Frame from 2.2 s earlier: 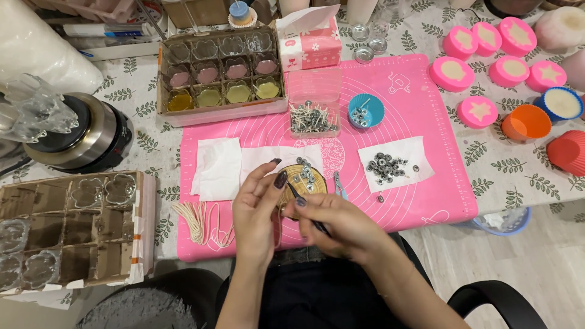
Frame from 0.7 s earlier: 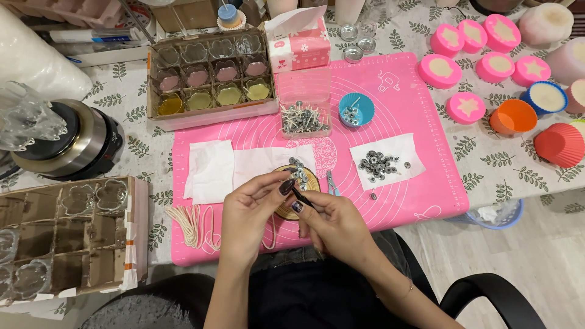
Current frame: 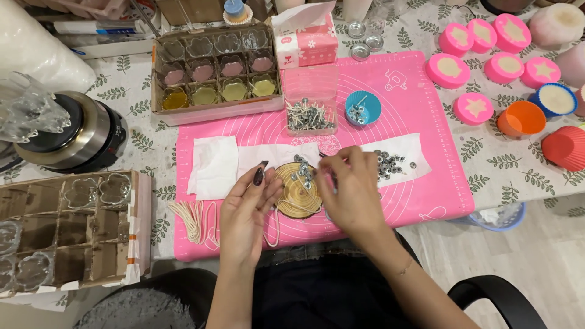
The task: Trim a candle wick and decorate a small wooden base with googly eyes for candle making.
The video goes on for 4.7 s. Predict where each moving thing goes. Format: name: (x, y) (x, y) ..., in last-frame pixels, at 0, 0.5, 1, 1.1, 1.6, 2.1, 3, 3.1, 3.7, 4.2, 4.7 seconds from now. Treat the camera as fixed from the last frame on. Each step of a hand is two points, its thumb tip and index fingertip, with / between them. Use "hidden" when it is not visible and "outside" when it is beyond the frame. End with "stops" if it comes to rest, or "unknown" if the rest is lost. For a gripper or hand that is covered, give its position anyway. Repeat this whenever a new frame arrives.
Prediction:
black tweezers: (325, 158) (345, 172) stops
small light-blue scissors: (334, 181) (334, 181) (334, 181) (334, 181) hidden hidden (334, 198) (333, 199) (335, 191) (297, 217) (296, 218)
white candle wick string: (276, 228) (275, 225) (282, 224) (281, 224) (308, 189) (293, 195) (275, 219) (275, 219) (276, 218) (278, 218) (273, 220)
small metal wick tab: (266, 172) (266, 175) (284, 184) (285, 183) (289, 184) (281, 176) (278, 181) (277, 179) (275, 177) (280, 174) (272, 170)
left hand: (257, 183)/(262, 170) (261, 185)/(266, 169) (273, 188)/(278, 175) (276, 191)/(280, 178) (284, 191)/(283, 176) (280, 186)/(269, 162) (270, 187)/(270, 175) (270, 185)/(271, 176) (268, 183)/(272, 173) (271, 181)/(272, 172) (266, 178)/(266, 168)
right hand: (324, 172)/(325, 157) (296, 193)/(296, 186) (294, 193)/(291, 183) (295, 195)/(293, 186) (298, 187)/(295, 180) (306, 189)/(302, 182) (345, 213)/(349, 191) (347, 214)/(349, 198) (340, 196)/(341, 174) (298, 212)/(282, 219) (296, 228)/(280, 221)

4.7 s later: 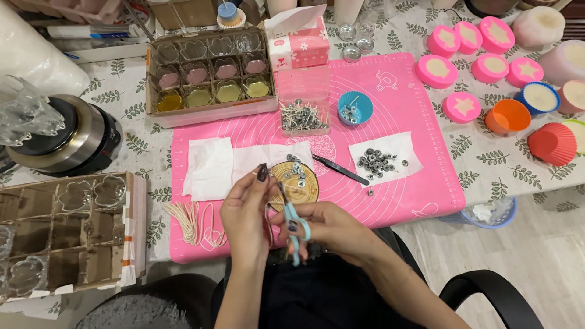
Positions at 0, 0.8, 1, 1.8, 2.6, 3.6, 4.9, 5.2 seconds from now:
small light-blue scissors: (292, 218) (340, 193) (336, 195) (336, 174) hidden hidden (326, 198) (335, 194)
white candle wick string: (269, 221) (269, 217) (269, 217) (267, 212) (305, 186) (285, 193) (265, 216) (267, 219)
small metal wick tab: hidden hidden hidden (269, 170) (280, 173) (282, 182) (265, 180) (265, 178)
left hand: (262, 179)/(262, 170) (264, 130)/(262, 119) (265, 162)/(264, 142) (265, 176)/(268, 168) (274, 178)/(277, 168) (273, 184)/(257, 160) (259, 177)/(250, 160) (261, 176)/(247, 155)
right hand: (291, 228)/(276, 222) (335, 206)/(347, 184) (330, 211)/(337, 205) (302, 198)/(298, 190) (296, 183)/(300, 178) (301, 184)/(301, 166) (337, 215)/(339, 198) (347, 209)/(349, 185)

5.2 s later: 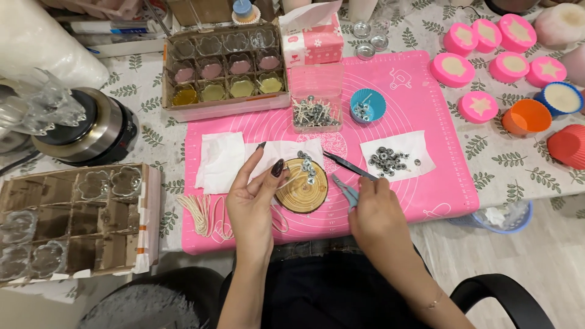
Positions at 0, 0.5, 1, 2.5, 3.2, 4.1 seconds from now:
small light-blue scissors: (347, 192) (323, 204) (305, 193) (333, 191) hidden (334, 208)
white candle wick string: (280, 215) (278, 211) (279, 216) (278, 219) (289, 192) (311, 177)
left hand: (275, 172)/(261, 149) (271, 168)/(260, 148) (278, 172)/(269, 155) (283, 161)/(285, 140) (293, 151)/(289, 135) (292, 161)/(287, 144)
right hand: (360, 207)/(362, 183) (324, 205)/(313, 189) (303, 200)/(289, 198) (331, 209)/(334, 206) (326, 188)/(325, 181) (329, 182)/(317, 177)

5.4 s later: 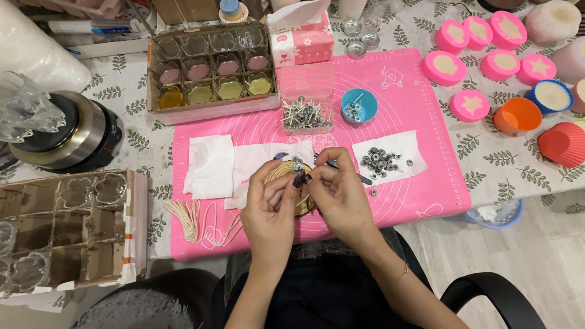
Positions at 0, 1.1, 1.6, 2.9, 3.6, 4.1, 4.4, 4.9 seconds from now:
black tweezers: (362, 178) (303, 169) (293, 179) (311, 205) (306, 188) (330, 158) (345, 169) (345, 169)
white candle wick string: (302, 200) (272, 225) (272, 225) (272, 225) (272, 225) (272, 225) (270, 225) (280, 194)
small metal wick tab: (303, 178) (275, 168) (281, 172) (289, 168) (289, 166) (272, 170) (273, 172) (283, 174)
left hand: (295, 184)/(282, 163) (265, 175)/(258, 156) (270, 176)/(260, 159) (280, 173)/(263, 137) (283, 173)/(284, 158) (262, 175)/(266, 160) (262, 175)/(273, 164) (273, 178)/(286, 166)
right hand: (310, 179)/(318, 163) (311, 191)/(309, 174) (304, 194)/(302, 179) (305, 187)/(291, 200) (313, 191)/(300, 202) (323, 193)/(326, 182) (314, 198)/(314, 190) (301, 183)/(308, 163)

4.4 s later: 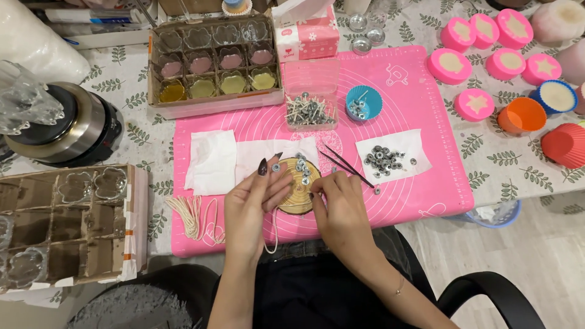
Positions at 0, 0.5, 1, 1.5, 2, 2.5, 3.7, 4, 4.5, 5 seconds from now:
small light-blue scissors: (334, 171) (334, 171) (334, 171) (334, 171) (334, 171) hidden (340, 196) (337, 199) (304, 210) (306, 208)
white candle wick string: (275, 225) (286, 193) (305, 192) (292, 239) (311, 223) (320, 219) (296, 221) (297, 224) (289, 235) (289, 240)
small metal wick tab: (276, 168) (287, 170) (300, 173) (300, 170) (301, 177) (308, 178) (289, 174) stops
left hand: (265, 171)/(276, 160) (276, 175)/(290, 163) (295, 182)/(294, 169) (294, 181)/(292, 170) (295, 186)/(296, 170) (302, 191)/(301, 174) (282, 178)/(282, 169) (285, 179)/(282, 163) (286, 177)/(271, 159) (288, 177)/(273, 160)
right hand: (318, 196)/(318, 187) (305, 180)/(313, 160) (305, 179)/(313, 158) (310, 181)/(307, 154) (311, 182)/(306, 153) (314, 183)/(314, 158) (346, 216)/(350, 185) (346, 210)/(339, 189) (311, 203)/(289, 209) (311, 208)/(291, 207)

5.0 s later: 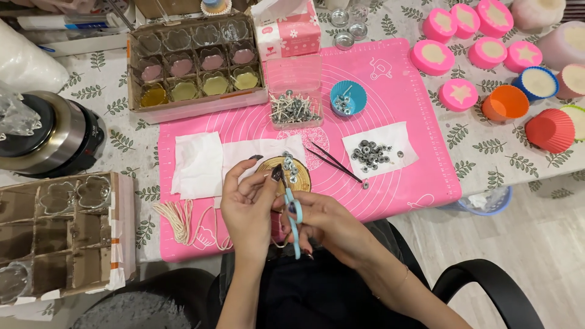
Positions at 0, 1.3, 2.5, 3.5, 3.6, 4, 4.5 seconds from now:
small light-blue scissors: (292, 208) hidden hidden hidden hidden (315, 216) hidden
white candle wick string: (276, 241) (273, 233) (292, 229) (283, 229) (282, 229) (290, 225) (276, 214)
small metal wick tab: hidden hidden hidden hidden hidden (275, 152) (288, 170)
left hand: (272, 178)/(257, 161) (277, 170)/(277, 152) (272, 174)/(276, 144) (274, 165)/(278, 132) (277, 165)/(279, 134) (270, 152)/(267, 132) (274, 170)/(270, 157)
right hand: (296, 208)/(277, 208) (312, 195)/(313, 181) (309, 197)/(310, 167) (303, 196)/(297, 169) (304, 196)/(299, 170) (308, 191)/(314, 172) (306, 180)/(302, 165)

